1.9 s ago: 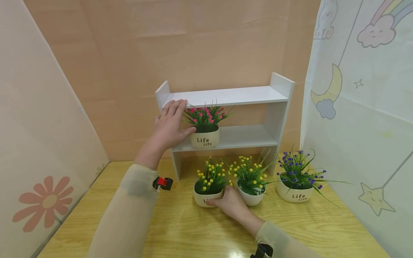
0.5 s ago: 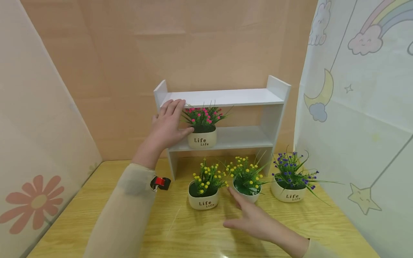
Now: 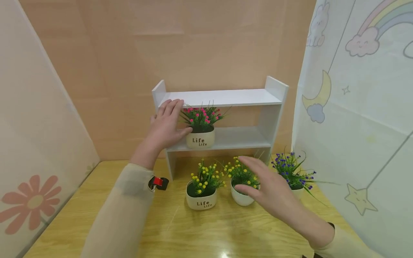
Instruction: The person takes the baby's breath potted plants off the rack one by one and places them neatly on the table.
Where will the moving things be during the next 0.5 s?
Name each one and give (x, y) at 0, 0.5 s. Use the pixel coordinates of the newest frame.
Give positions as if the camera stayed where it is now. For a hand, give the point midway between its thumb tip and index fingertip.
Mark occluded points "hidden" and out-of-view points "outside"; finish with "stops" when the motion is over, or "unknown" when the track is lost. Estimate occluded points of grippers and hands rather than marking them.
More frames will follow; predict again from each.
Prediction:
right hand: (241, 174) (252, 129)

